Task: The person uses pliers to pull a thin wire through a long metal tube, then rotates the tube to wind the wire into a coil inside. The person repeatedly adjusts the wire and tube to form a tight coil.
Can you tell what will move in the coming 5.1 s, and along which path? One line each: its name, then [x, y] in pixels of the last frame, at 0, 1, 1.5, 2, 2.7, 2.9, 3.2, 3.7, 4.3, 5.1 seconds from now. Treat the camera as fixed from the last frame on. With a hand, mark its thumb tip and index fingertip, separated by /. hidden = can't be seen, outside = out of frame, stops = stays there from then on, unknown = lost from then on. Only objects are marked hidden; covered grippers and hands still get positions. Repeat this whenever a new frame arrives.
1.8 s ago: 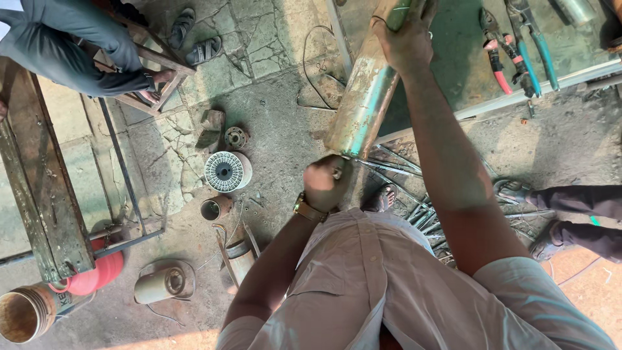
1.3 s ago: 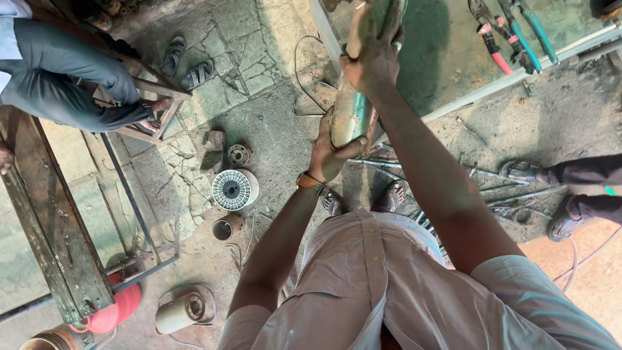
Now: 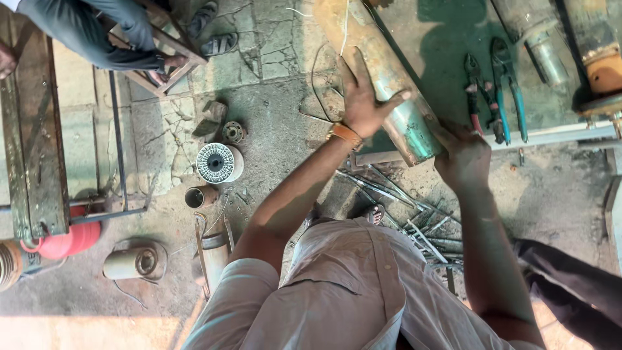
long metal tube with copper windings: [377, 76] [385, 104] [388, 117] [395, 92] [397, 95] [395, 93] [395, 100] [397, 99] [390, 98] [369, 90]
right hand: [446, 144]/[429, 121] [430, 184]/[435, 163] [408, 178]/[407, 167] [415, 154]/[405, 153] [443, 184]/[437, 180] [436, 183]/[430, 173] [417, 180]/[436, 172] [416, 178]/[433, 173] [409, 181]/[423, 177] [398, 153]/[402, 152]

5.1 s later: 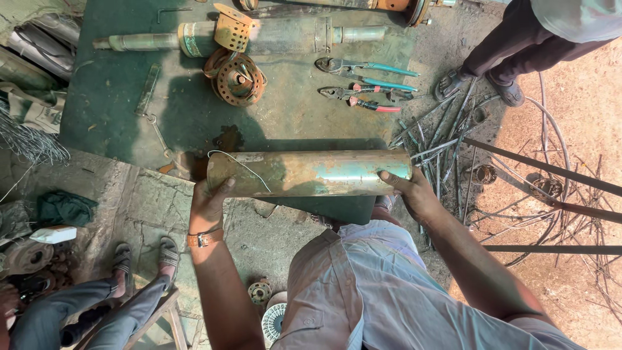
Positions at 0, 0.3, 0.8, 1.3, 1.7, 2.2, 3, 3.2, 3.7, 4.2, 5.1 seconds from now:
long metal tube with copper windings: [309, 173] [315, 173] [332, 147] [340, 141] [339, 142] [340, 144] [337, 145] [336, 145] [330, 152] [327, 152] [355, 162]
left hand: [230, 182]/[233, 181] [234, 183]/[235, 174] [250, 153]/[247, 145] [259, 148]/[260, 141] [262, 149]/[261, 144] [259, 157]/[257, 146] [255, 155]/[254, 147] [255, 152]/[253, 145] [250, 159]/[243, 155] [260, 154]/[214, 156] [462, 163]/[453, 133]
right hand: [385, 175]/[379, 165] [390, 176]/[384, 167] [406, 158]/[404, 141] [412, 147]/[411, 130] [414, 149]/[414, 132] [413, 158]/[417, 137] [408, 157]/[406, 142] [407, 159]/[404, 143] [401, 166]/[395, 153] [408, 167]/[401, 154] [425, 168]/[421, 177]

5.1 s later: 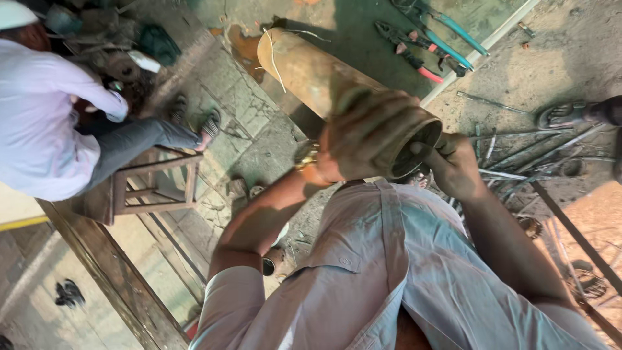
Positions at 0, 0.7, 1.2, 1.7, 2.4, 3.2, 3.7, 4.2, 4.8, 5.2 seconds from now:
long metal tube with copper windings: [342, 97] [261, 99] [208, 92] [310, 45] [341, 56] [302, 61] [281, 64] [247, 84] [243, 87] [246, 91]
left hand: [425, 144]/[424, 103] [294, 141]/[231, 48] [253, 135]/[137, 66] [336, 95]/[246, 19] [398, 84]/outside unknown
right hand: [418, 149]/[411, 156] [292, 124]/[294, 109] [245, 99]/[280, 101] [374, 31]/[369, 15] [406, 38]/[415, 11] [382, 14]/[407, 29] [319, 98]/[319, 23] [290, 122]/[298, 65] [289, 125]/[288, 102] [288, 132]/[282, 100]

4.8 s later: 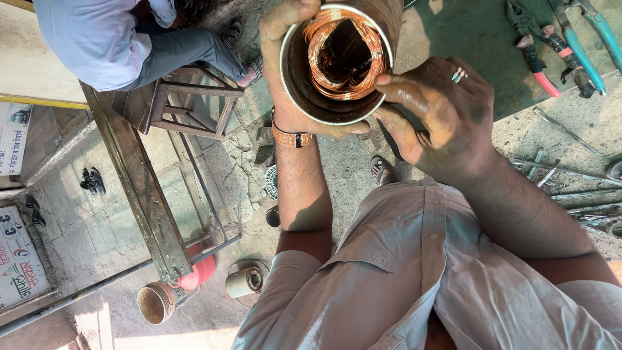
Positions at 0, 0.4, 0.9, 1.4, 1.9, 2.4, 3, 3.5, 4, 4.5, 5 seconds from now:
long metal tube with copper windings: [342, 53] [344, 59] [348, 60] [362, 70] [375, 77] [378, 77] [381, 77] [383, 81] [385, 84] [395, 88] [393, 86]
left hand: [364, 133]/[307, 16] [365, 137]/[311, 20] [363, 146]/[316, 27] [374, 168]/[331, 85] [394, 168]/[355, 110] [402, 182]/[363, 112] [408, 182]/[371, 115] [411, 184]/[374, 115] [416, 182]/[381, 124] [420, 189]/[400, 139] [420, 185]/[401, 127]
right hand: [376, 110]/[388, 87] [371, 118]/[387, 85] [366, 128]/[369, 99] [377, 152]/[411, 130] [397, 165]/[400, 153] [410, 163]/[432, 159] [408, 165]/[417, 159] [414, 182]/[419, 170] [418, 183]/[414, 171] [419, 184]/[423, 176] [417, 180]/[418, 167]

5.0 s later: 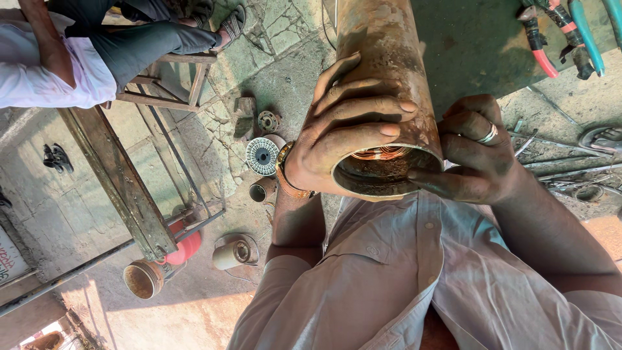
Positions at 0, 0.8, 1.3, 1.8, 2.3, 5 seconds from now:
long metal tube with copper windings: [383, 83] [369, 91] [363, 93] [358, 92] [354, 88] outside
left hand: [408, 190]/[391, 137] [389, 189]/[363, 139] [381, 189]/[349, 140] [377, 186]/[341, 137] [365, 158]/[328, 128] unknown
right hand: [404, 178]/[406, 170] [393, 191]/[392, 185] [388, 192]/[385, 186] [381, 194]/[381, 186] [388, 179]/[380, 178] [444, 30]/outside

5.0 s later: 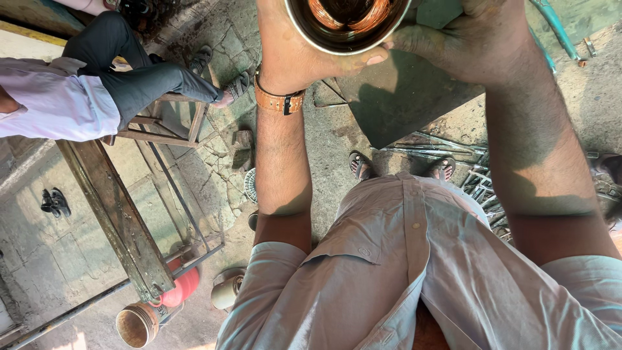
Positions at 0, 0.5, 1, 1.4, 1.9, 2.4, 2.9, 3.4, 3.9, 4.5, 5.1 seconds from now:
long metal tube with copper windings: [348, 19] [360, 13] [347, 13] [311, 17] [304, 40] [316, 69] [320, 83] [325, 75] [337, 78] stops
right hand: [402, 50]/[409, 15] [408, 48]/[416, 4] [400, 49]/outside [358, 56]/outside [342, 100]/[328, 42] [356, 124]/[332, 117] [359, 157]/[358, 140] [382, 166]/[376, 142] [389, 173]/[392, 150] [386, 174]/[389, 152] [382, 174]/[389, 152]

